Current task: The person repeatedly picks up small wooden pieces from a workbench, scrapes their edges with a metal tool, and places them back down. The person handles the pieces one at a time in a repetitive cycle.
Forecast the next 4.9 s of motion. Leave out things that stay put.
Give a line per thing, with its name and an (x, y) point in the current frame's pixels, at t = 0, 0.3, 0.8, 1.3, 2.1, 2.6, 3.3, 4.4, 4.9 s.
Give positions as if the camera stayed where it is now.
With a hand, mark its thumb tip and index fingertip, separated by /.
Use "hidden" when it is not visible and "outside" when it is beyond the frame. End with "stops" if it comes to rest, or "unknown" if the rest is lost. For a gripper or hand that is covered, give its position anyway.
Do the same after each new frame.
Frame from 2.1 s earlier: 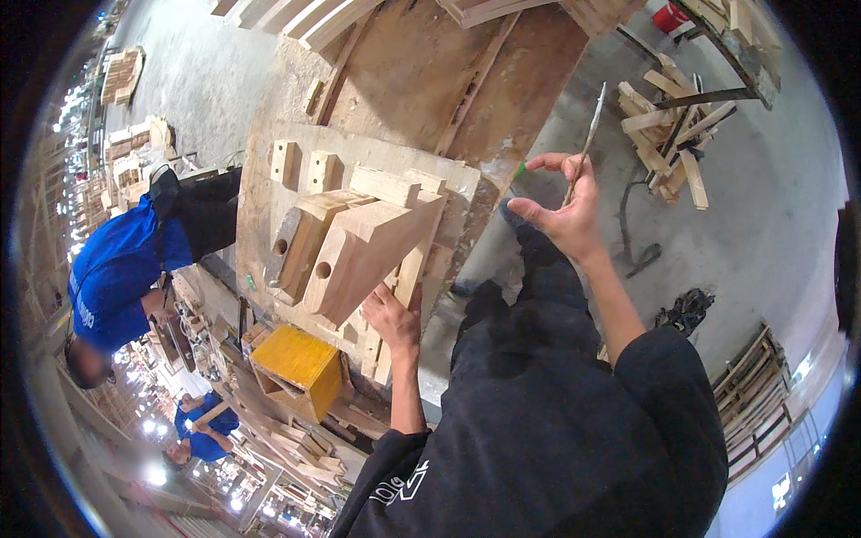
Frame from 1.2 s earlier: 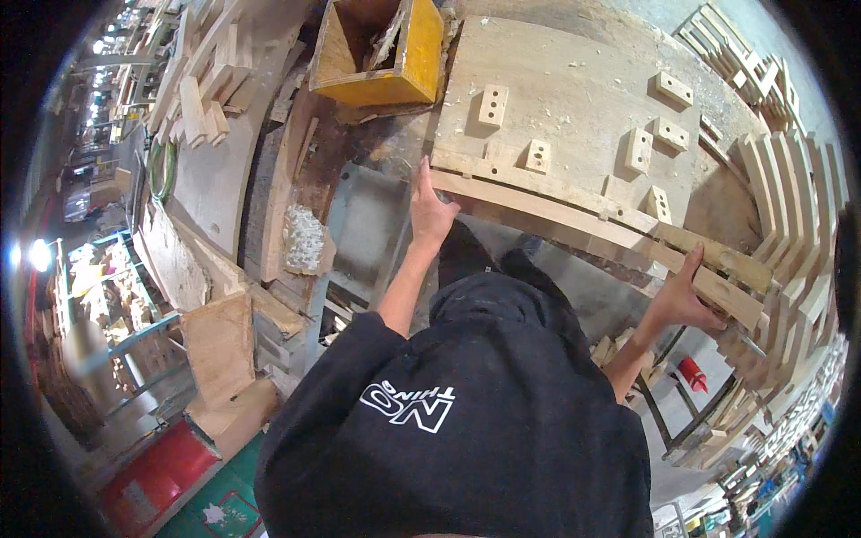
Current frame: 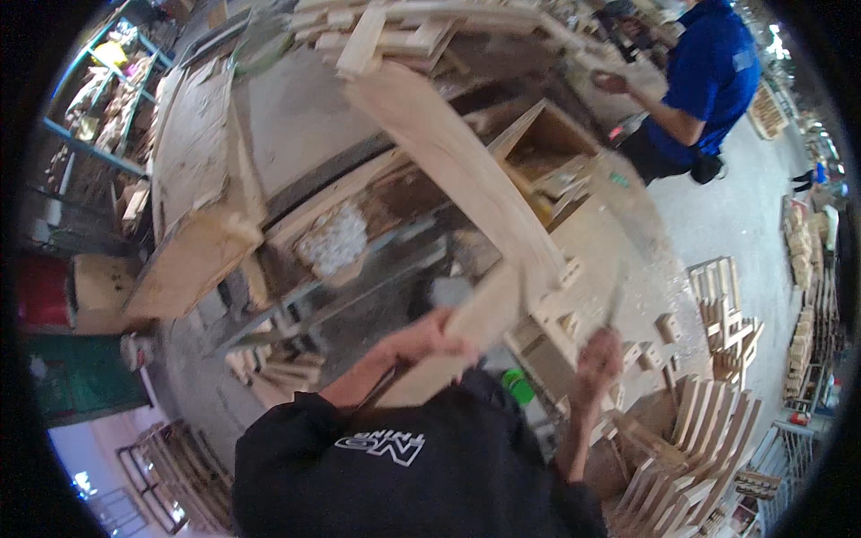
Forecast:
thin metal scraper knife: (613, 309) (412, 257) (372, 214) (399, 182) (298, 234) (279, 233) (223, 198) (296, 230) (281, 203)
L-shaped wooden frame piece: (511, 249) (371, 205) (329, 191) (316, 179) (256, 183) (256, 194) (283, 189) (267, 207) (269, 196)
left hand: (474, 352)/(478, 339) (388, 303)/(393, 290) (353, 274)/(352, 269) (318, 261)/(324, 271) (236, 252)/(292, 261) (233, 267)/(280, 259) (265, 242)/(306, 284) (252, 280)/(299, 272) (231, 252)/(297, 245)
right hand: (599, 338)/(592, 337) (435, 279)/(432, 263) (386, 228)/(385, 223) (414, 196)/(401, 213) (308, 278)/(296, 290) (278, 274)/(275, 284) (237, 248)/(238, 245) (295, 272)/(295, 283) (283, 241)/(278, 248)

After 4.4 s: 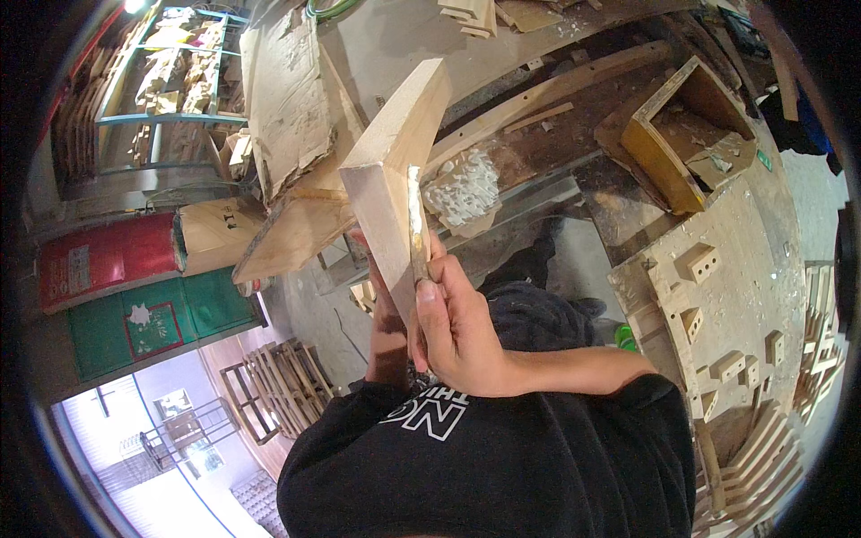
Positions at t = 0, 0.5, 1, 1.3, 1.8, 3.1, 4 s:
thin metal scraper knife: (418, 235) (396, 201) (492, 186) (518, 203) (729, 319) outside (794, 371)
L-shaped wooden frame piece: (381, 182) (382, 167) (374, 193) (384, 196) (553, 217) outside hidden
left hand: (370, 265)/(423, 250) (344, 233)/(420, 220) (341, 248)/(417, 267) (344, 256)/(428, 259) (539, 340)/(568, 239) unknown
right hand: (420, 289)/(419, 297) (403, 252)/(397, 254) (507, 205)/(504, 195) (521, 218)/(522, 213) (717, 361)/(707, 355) outside (754, 398)/(785, 402)

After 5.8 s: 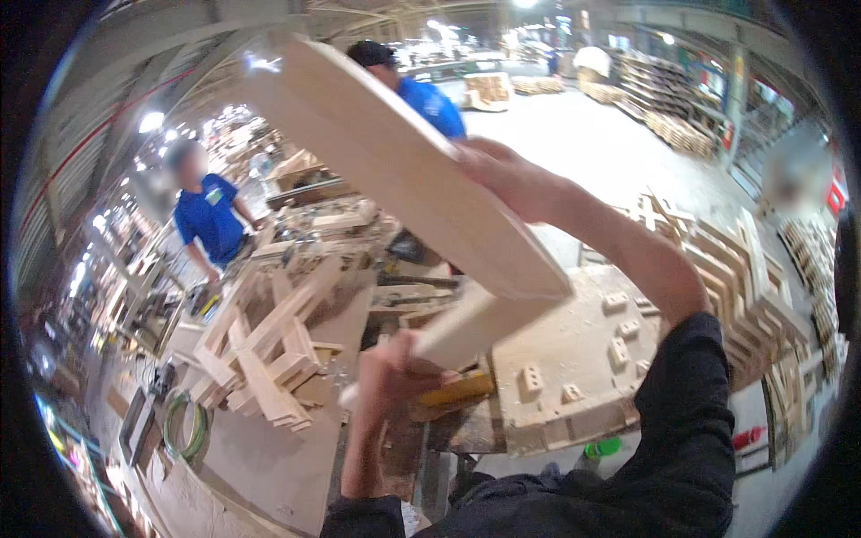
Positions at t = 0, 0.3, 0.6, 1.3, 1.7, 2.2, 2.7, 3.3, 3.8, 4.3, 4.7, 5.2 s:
thin metal scraper knife: hidden (702, 357) (702, 364) (702, 374) (711, 384) (703, 393) (724, 424) (715, 373) (740, 358) (741, 354) (693, 346) (591, 327)
L-shaped wooden frame piece: (498, 262) (657, 386) (637, 398) (660, 383) (662, 388) (619, 400) (614, 384) (610, 397) (656, 385) (652, 391) (671, 390) (506, 399)
left hand: (450, 382)/(413, 342) (584, 439)/(568, 418) (564, 417)/(572, 402) (599, 415)/(609, 382) (606, 423)/(615, 407) (586, 422)/(596, 385) (596, 415)/(605, 376) (606, 417)/(606, 392) (609, 418)/(616, 381) (526, 433)/(517, 407) (625, 434)/(623, 398) (541, 441)/(532, 434)
right hand: (451, 163)/(430, 176) (653, 386)/(684, 357) (648, 398)/(680, 384) (671, 378)/(703, 366) (676, 378)/(702, 371) (680, 386)/(694, 387) (708, 411)/(708, 424) (688, 370)/(710, 364) (699, 358)/(718, 353) (695, 356)/(712, 355) (700, 351)/(723, 339) (597, 340)/(594, 357)

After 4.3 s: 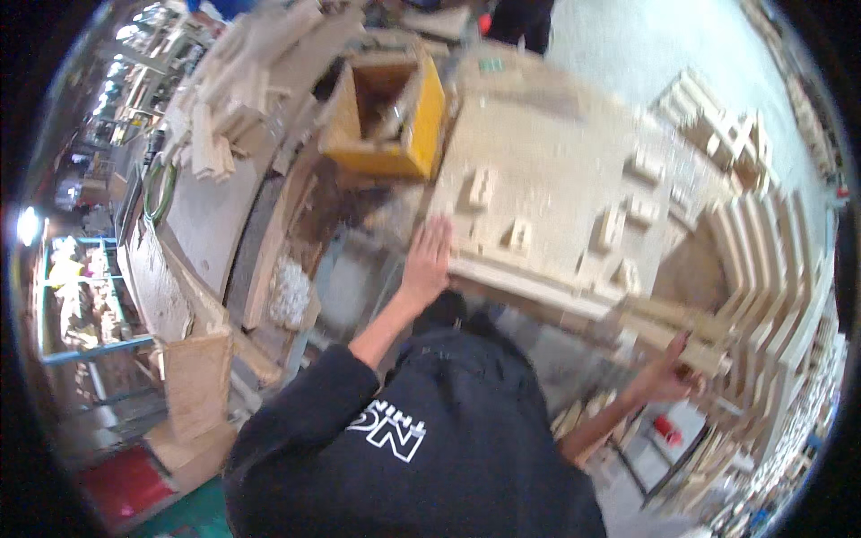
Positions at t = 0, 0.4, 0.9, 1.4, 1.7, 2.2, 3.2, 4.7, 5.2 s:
thin metal scraper knife: (717, 399) (682, 335) (532, 165) (272, 304) (262, 299) (252, 279) (245, 305) (302, 236) (202, 271)
L-shaped wooden frame piece: (605, 323) (617, 354) (388, 206) (236, 295) (225, 292) (213, 300) (213, 303) (206, 276) (156, 348)
left hand: (444, 259)/(446, 221) (536, 347)/(566, 299) (401, 288)/(407, 270) (275, 343)/(278, 324) (262, 332)/(265, 324) (245, 329)/(246, 325) (242, 331)/(243, 325) (231, 313)/(236, 303) (142, 350)/(188, 338)
right hand: (681, 334)/(696, 355) (683, 355)/(717, 374) (526, 193)/(518, 218) (293, 311)/(284, 302) (280, 307)/(269, 295) (264, 286)/(265, 279) (257, 309)/(251, 301) (312, 234)/(322, 250) (215, 278)/(221, 308)

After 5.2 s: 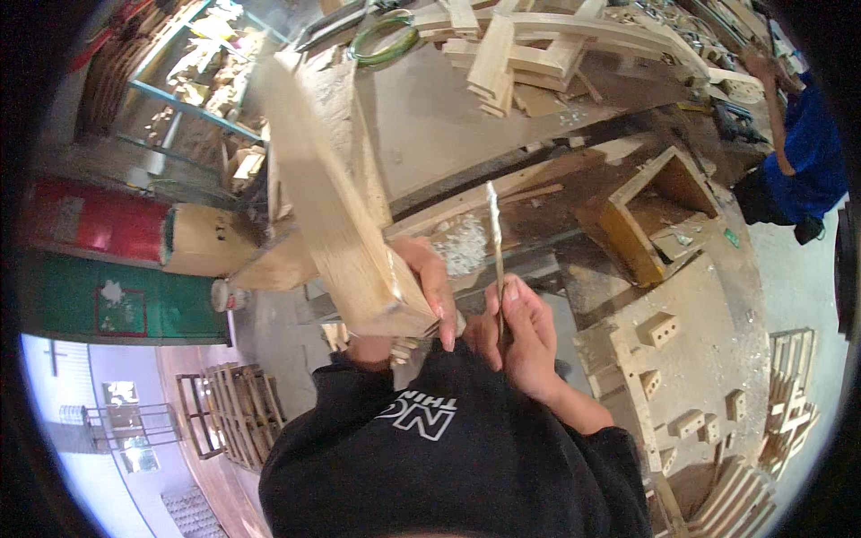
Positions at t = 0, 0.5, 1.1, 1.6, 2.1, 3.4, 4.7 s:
thin metal scraper knife: (498, 256) (417, 308) (410, 316) (413, 309) (463, 254) (471, 280) (524, 294)
L-shaped wooden frame piece: (377, 289) (360, 278) (358, 282) (375, 264) (424, 234) (352, 391) (351, 401)
left hand: (357, 280)/(431, 310) (369, 297)/(434, 302) (375, 312)/(436, 296) (390, 287)/(446, 266) (415, 270)/(449, 259) (368, 398)/(408, 395) (377, 414)/(412, 417)
right hand: (517, 285)/(491, 310) (446, 346)/(433, 372) (430, 360)/(428, 380) (439, 356)/(428, 374) (478, 287)/(467, 307) (491, 311)/(476, 281) (525, 317)/(523, 298)

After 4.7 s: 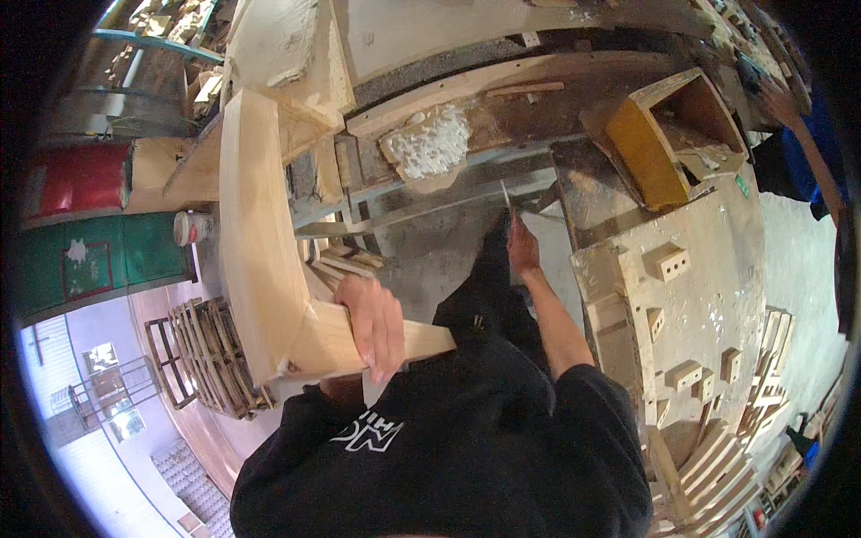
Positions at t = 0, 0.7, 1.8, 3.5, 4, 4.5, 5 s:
thin metal scraper knife: (509, 204) (470, 194) hidden hidden outside outside outside
L-shaped wooden frame piece: (285, 330) (290, 346) hidden outside outside outside outside
left hand: (321, 349)/(371, 351) (330, 359)/(376, 368) (724, 519)/(690, 534) outside outside outside (723, 523)/(735, 528)
right hand: (508, 231)/(507, 209) (473, 211)/(473, 208) (621, 468)/(645, 485) unknown

